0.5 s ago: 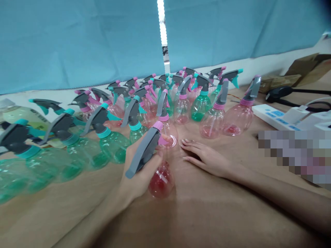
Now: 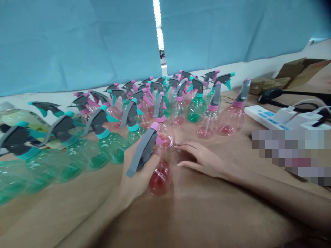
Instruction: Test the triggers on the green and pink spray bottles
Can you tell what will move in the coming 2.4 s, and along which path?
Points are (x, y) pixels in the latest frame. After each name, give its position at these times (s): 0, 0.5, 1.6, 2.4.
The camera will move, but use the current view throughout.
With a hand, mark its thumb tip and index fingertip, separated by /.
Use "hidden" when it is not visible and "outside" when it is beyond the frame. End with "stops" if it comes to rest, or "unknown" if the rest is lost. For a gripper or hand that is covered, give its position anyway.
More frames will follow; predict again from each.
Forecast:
pink spray bottle with grey trigger head: (156, 165) (178, 158) (188, 124) (185, 120)
left hand: (158, 151)/(159, 150) (181, 140)/(183, 134) (185, 172)/(188, 159) (188, 175)/(192, 162)
right hand: (179, 166)/(175, 149) (183, 190)/(176, 150) (186, 133)/(190, 115) (213, 118)/(217, 113)

